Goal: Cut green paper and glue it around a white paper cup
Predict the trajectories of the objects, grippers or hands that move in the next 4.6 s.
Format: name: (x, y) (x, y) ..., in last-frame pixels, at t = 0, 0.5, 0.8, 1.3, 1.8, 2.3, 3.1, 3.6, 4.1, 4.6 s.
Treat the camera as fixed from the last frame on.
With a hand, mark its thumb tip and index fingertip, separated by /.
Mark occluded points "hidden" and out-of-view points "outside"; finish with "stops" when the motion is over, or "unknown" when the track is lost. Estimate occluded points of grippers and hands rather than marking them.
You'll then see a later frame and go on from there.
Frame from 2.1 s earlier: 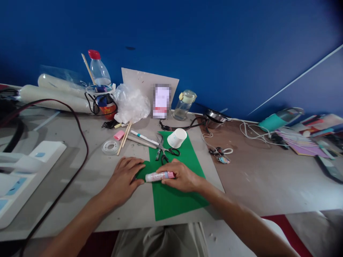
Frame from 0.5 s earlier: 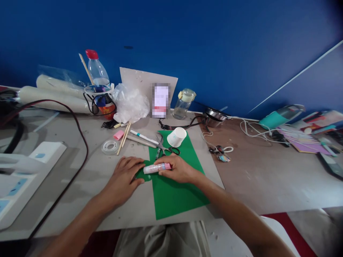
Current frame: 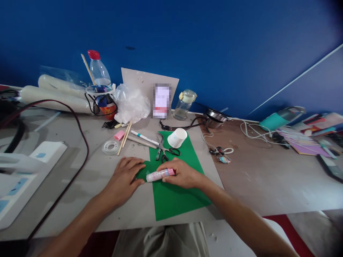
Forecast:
pink and white glue stick: (160, 175) (166, 149) (167, 144) (158, 144) (152, 143) (156, 141) (155, 143) stops
left hand: (142, 178)/(146, 167) (142, 177)/(145, 162) (141, 176)/(142, 162) (145, 161)/(146, 152) (154, 144)/(156, 143) (156, 143)/(156, 140) (155, 146)/(157, 142) stops
right hand: (163, 178)/(156, 172) (174, 151)/(168, 146) (171, 151)/(169, 142) (165, 151)/(163, 148) (165, 145)/(157, 156) (158, 155)/(161, 154) (165, 150)/(157, 155) stops

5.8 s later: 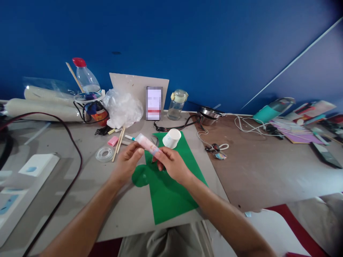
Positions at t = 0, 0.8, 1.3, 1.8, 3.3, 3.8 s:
pink and white glue stick: (150, 146) (142, 131) (145, 131) stops
left hand: (144, 148)/(146, 143) (139, 171)/(138, 167) (138, 170)/(139, 166) (140, 173)/(140, 168) (137, 168)/(138, 166) (143, 164)/(141, 164)
right hand: (155, 151)/(155, 160) (142, 142)/(142, 131) (156, 158)/(152, 151) (156, 160)/(152, 155) (152, 164)/(149, 161) (149, 169)/(154, 173)

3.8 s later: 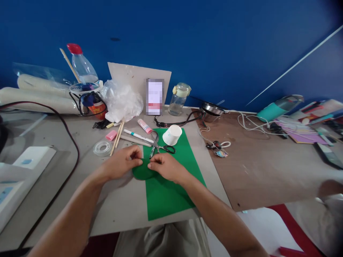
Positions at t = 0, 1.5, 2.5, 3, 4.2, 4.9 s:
small green paper circle: (142, 168) (154, 144) stops
left hand: (141, 160)/(139, 160) (152, 151)/(147, 151) (154, 152)/(147, 155) (154, 153)/(148, 155) (154, 152)/(150, 154) (154, 152)/(151, 155)
right hand: (147, 165)/(152, 169) (158, 149)/(161, 154) (156, 151)/(162, 156) (156, 149)/(164, 154) (155, 150)/(156, 154) (154, 150)/(158, 156)

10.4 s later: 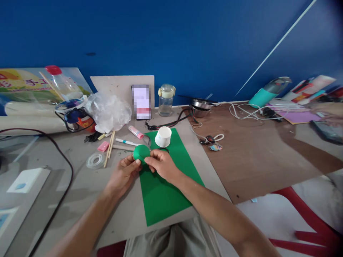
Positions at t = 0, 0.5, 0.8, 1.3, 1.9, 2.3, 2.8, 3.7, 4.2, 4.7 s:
right hand: (144, 158)/(151, 163) (146, 157)/(151, 163) (145, 157)/(152, 163) (145, 158)/(152, 163) (143, 161)/(149, 163) (144, 161)/(150, 163) (145, 160)/(151, 165) (149, 152)/(153, 159) stops

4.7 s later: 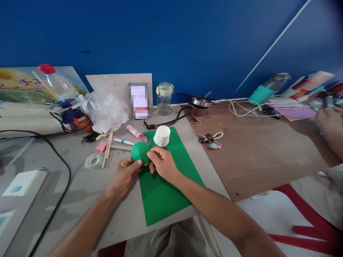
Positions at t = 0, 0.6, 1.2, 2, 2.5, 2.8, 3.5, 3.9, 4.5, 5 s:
left hand: (143, 161)/(144, 160) (141, 158)/(141, 160) (140, 157)/(136, 160) (139, 157)/(135, 162) (141, 159)/(140, 163) stops
right hand: (147, 152)/(149, 157) (145, 154)/(147, 159) (146, 152)/(149, 159) (142, 161)/(144, 160) (142, 160)/(144, 162) (140, 162)/(142, 163) (141, 161)/(143, 163) (142, 163)/(143, 164) stops

